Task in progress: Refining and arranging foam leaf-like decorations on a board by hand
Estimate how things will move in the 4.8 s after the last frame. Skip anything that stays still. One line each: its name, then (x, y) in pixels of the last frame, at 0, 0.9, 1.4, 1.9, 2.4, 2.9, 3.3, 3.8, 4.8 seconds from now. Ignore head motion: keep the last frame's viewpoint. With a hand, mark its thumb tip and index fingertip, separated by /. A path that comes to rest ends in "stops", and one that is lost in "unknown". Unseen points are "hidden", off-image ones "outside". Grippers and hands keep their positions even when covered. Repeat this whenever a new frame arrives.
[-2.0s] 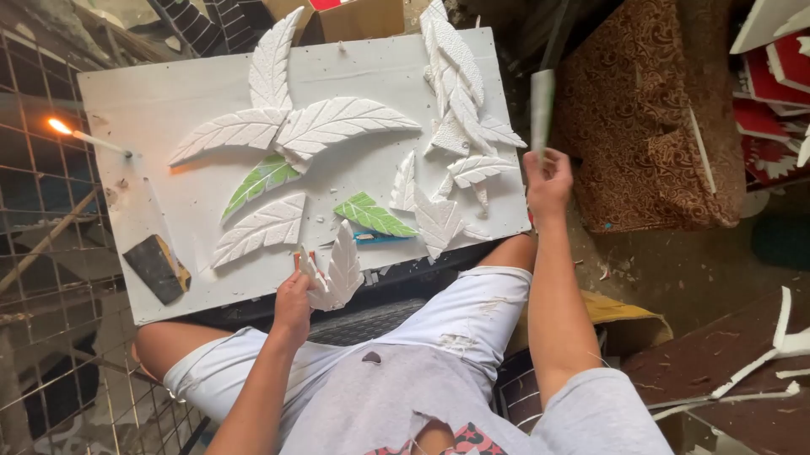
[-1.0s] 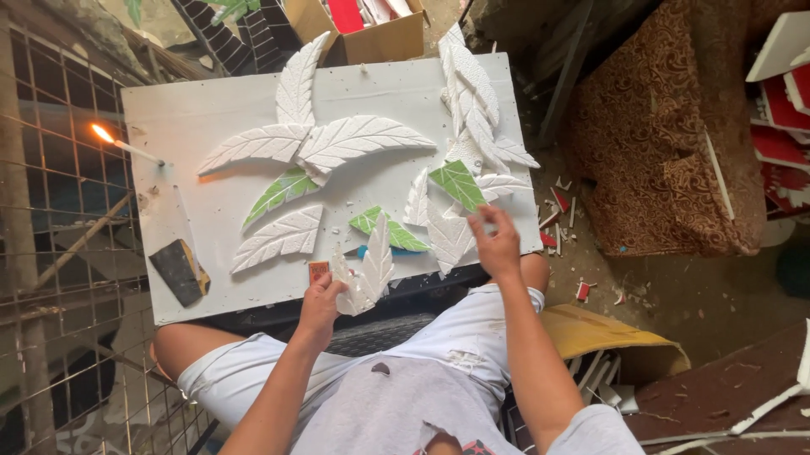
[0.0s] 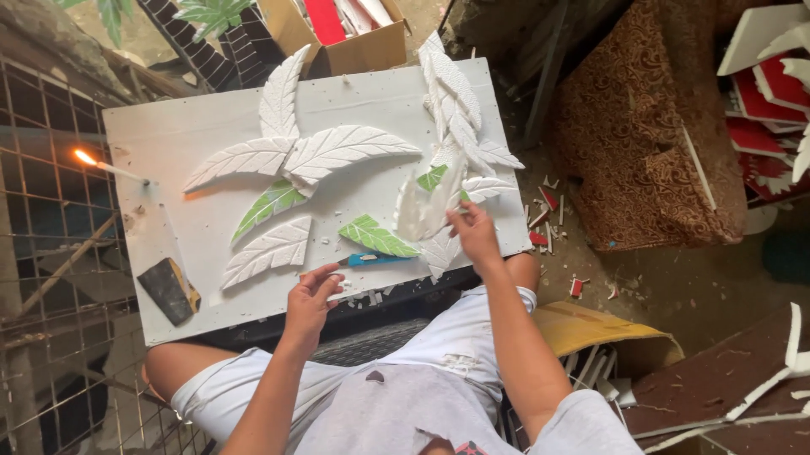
V-shaped white foam leaf cluster: (427, 210) (372, 147) stops
short white foam leaf: (456, 88) (450, 79) (418, 94) (347, 177) (347, 183) stops
pointed white foam leaf: (464, 139) (464, 139) (464, 139) (464, 139) (464, 139) (451, 105) (470, 66) (361, 180) (361, 180)
long narrow white foam leaf: (433, 63) (433, 63) (433, 63) (433, 63) (433, 63) (433, 63) (433, 63) (433, 63) (370, 187)
left hand: (337, 279)/(336, 265) (268, 257)/(249, 243) stops
right hand: (450, 212)/(453, 201) (466, 106)/(474, 101) (447, 130)/(446, 117) (401, 194)/(391, 191) (408, 201)/(408, 200) (452, 135)/(470, 110) (491, 94)/(516, 78) (439, 162)/(450, 145) (401, 208)/(398, 185)

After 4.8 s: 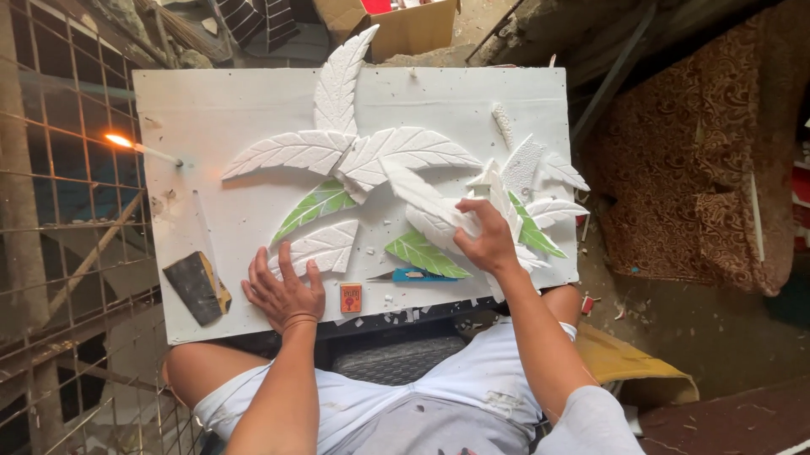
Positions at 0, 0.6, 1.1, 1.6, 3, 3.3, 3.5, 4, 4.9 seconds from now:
long narrow white foam leaf: (428, 205) (436, 225) (432, 196) (427, 192) stops
left hand: (310, 262)/(286, 246) (312, 264)/(287, 247) (314, 264)/(289, 247) (313, 263)/(290, 247) (314, 266)/(290, 249) (314, 268)/(287, 250) (305, 271)/(275, 252) (338, 214)/(345, 163) (344, 204)/(346, 168)
right hand: (457, 230)/(458, 207) (475, 246)/(469, 225) (455, 217)/(453, 199) (444, 214)/(447, 191) (459, 213)/(456, 188) (452, 209)/(450, 184) (452, 216)/(455, 184) (456, 218)/(461, 186) (456, 208)/(460, 190)

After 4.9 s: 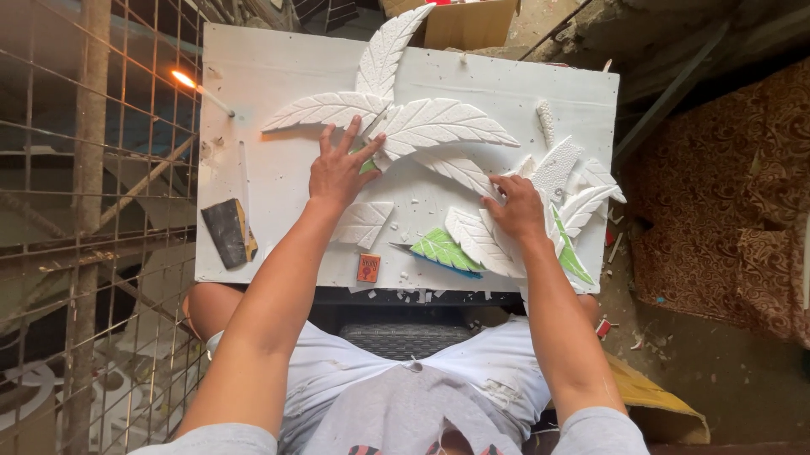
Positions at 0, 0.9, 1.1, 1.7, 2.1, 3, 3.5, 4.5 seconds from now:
broad white foam leaf: (444, 124) (444, 124) (444, 124) (444, 124) (444, 124) (444, 124) (444, 124) (472, 130)
right hand: (483, 196)/(491, 179) (471, 201)/(474, 178) (464, 205)/(471, 183) (465, 195)/(475, 169) (466, 197)/(470, 168) (463, 191)/(472, 172) (469, 194)/(476, 183) (483, 158)/(492, 132)

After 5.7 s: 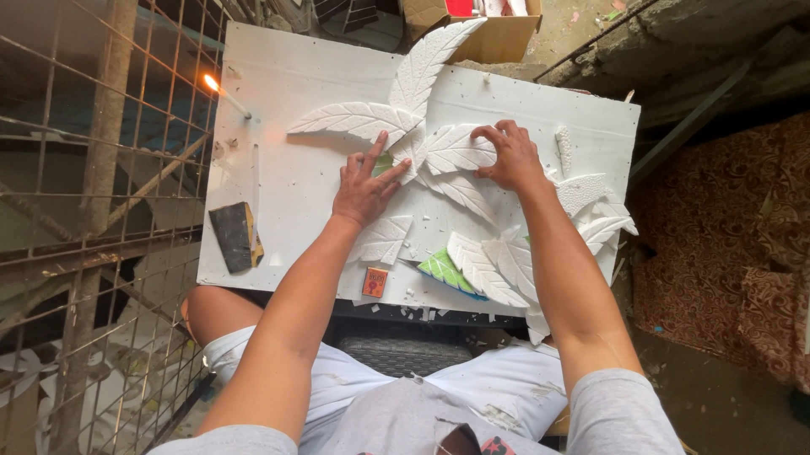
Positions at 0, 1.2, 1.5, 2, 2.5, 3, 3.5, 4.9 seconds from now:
broad white foam leaf: (471, 148) (488, 153) stops
large curved white foam leaf: (423, 67) (423, 67) (423, 67) (423, 67) (423, 67) (423, 67) (423, 67) (412, 89)
slender curved white foam leaf: (354, 119) (353, 118) (350, 121) (348, 120) (348, 123) (347, 124) (345, 105) (313, 120)
left hand: (396, 183)/(411, 163) (393, 181)/(407, 161) (389, 177)/(402, 161) (390, 175)/(401, 158) (389, 179)/(402, 161) (381, 178)/(401, 164) (384, 164)/(392, 148) (357, 159)/(360, 146)
right hand: (479, 173)/(474, 138) (506, 163)/(516, 123) (675, 294)/(678, 237) unknown

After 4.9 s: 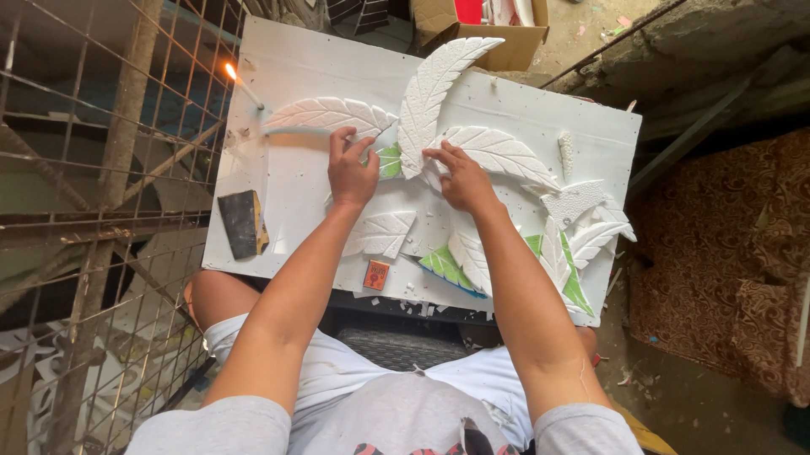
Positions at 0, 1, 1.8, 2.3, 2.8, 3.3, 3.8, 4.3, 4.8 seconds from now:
slender curved white foam leaf: (330, 114) (335, 119) (335, 119) (335, 119) (336, 117) (348, 103) (347, 101) (356, 112) (358, 205)
left hand: (370, 154)/(374, 142) (337, 209)/(340, 198) (334, 191)/(338, 176) (331, 178)/(337, 166) (337, 148)/(349, 117) (351, 132)/(373, 112) (351, 133)/(372, 111) (359, 134)/(361, 93) (361, 230)/(354, 194)
right hand: (445, 178)/(426, 153) (469, 174)/(427, 154) (467, 179)/(428, 155) (463, 178)/(427, 154) stops

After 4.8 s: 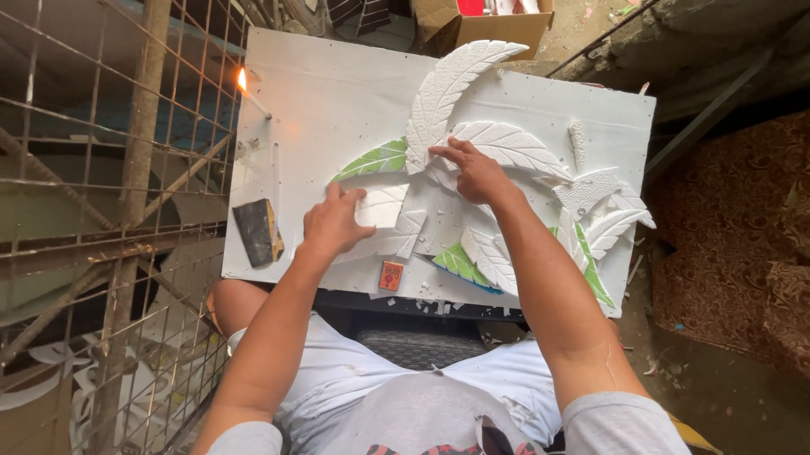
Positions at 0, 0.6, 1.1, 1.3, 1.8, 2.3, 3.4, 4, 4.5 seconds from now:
slender curved white foam leaf: (364, 209) (373, 219) (373, 219) (373, 219) (373, 219) (373, 219) (371, 180) (357, 162) (359, 160)
long green foam leaf: (376, 159) (386, 157) (387, 155) (386, 151) (375, 156) (385, 228) (404, 255) stops
left hand: (371, 232)/(361, 197) (376, 188)/(377, 150) (365, 176)/(378, 149) (361, 172)/(376, 145) (351, 176)/(363, 149) (352, 246)/(363, 216) (380, 202)/(381, 172) (402, 175)/(411, 145) (405, 174)/(416, 148)
right hand: (466, 177)/(432, 152) (437, 188)/(430, 150) (433, 165)/(431, 148) (434, 170)/(427, 145) (426, 151)/(417, 135) (434, 145)/(426, 125) (435, 150)/(430, 128) (435, 149)/(429, 131) (450, 166)/(430, 131)

